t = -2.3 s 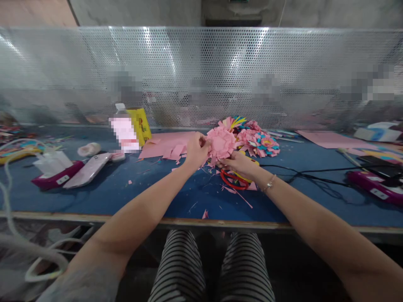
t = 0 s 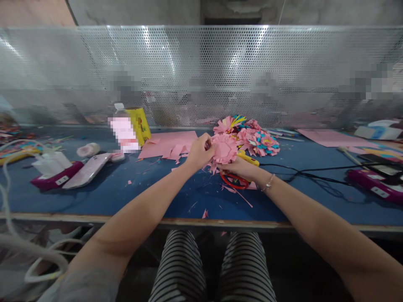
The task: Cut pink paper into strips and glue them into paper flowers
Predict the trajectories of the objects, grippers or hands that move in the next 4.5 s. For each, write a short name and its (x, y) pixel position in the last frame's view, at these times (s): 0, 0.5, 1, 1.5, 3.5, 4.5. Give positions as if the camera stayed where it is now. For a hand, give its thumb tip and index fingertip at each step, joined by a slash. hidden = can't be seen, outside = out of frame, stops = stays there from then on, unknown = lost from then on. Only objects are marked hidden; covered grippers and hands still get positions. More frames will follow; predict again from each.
right hand: (217, 166)/(222, 169) (217, 169)/(221, 172) (218, 169)/(222, 172) (218, 170)/(219, 170) (219, 175)/(221, 174) (221, 159)/(221, 161)

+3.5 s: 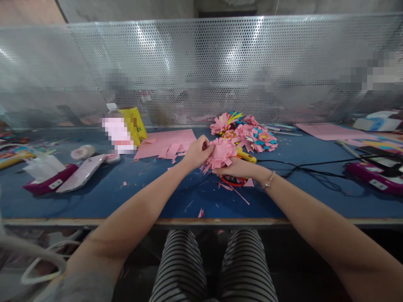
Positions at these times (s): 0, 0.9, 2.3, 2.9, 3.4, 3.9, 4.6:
pink paper flower: (222, 154) (215, 144) (212, 152) (206, 168) stops
red-handled scissors: (230, 180) (230, 180) (230, 180) (230, 180) (229, 178) (229, 173) (230, 155)
left hand: (212, 146)/(209, 148) (204, 139)/(200, 142) (185, 149)/(182, 142) (195, 154)/(200, 151) (194, 156)/(202, 153) (185, 141)/(186, 133) (186, 141)/(184, 128)
right hand: (216, 173)/(218, 172) (216, 157)/(217, 159) (227, 159)/(230, 156) (225, 166)/(225, 164) (228, 172)/(226, 166) (232, 171)/(224, 162) (230, 152)/(231, 142)

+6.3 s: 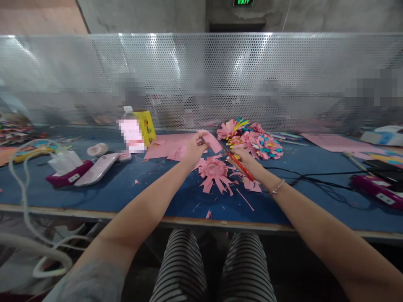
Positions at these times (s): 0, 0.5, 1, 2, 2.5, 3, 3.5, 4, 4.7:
pink paper strip: (210, 140) (210, 139) (198, 131) (196, 133) (202, 135) (208, 136) stops
left hand: (209, 145)/(207, 134) (207, 143)/(204, 133) (202, 139)/(197, 130) (200, 140)/(192, 129) unknown

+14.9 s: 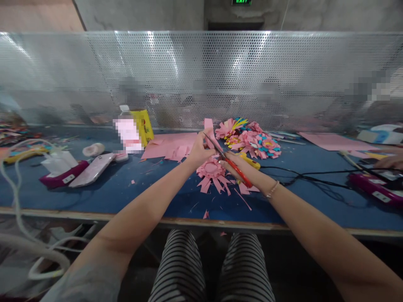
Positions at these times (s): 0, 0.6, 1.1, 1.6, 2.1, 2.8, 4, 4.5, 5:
pink paper strip: (210, 132) (210, 132) (210, 131) (210, 133) (210, 133) (210, 137) (210, 141) (211, 137) (213, 138)
left hand: (215, 152)/(213, 130) (214, 153)/(213, 128) (214, 153)/(214, 130) (213, 154)/(214, 131) (213, 155)/(214, 131) (212, 155)/(215, 133) (215, 157)/(214, 136) (210, 147)/(210, 129) (213, 144)/(210, 127)

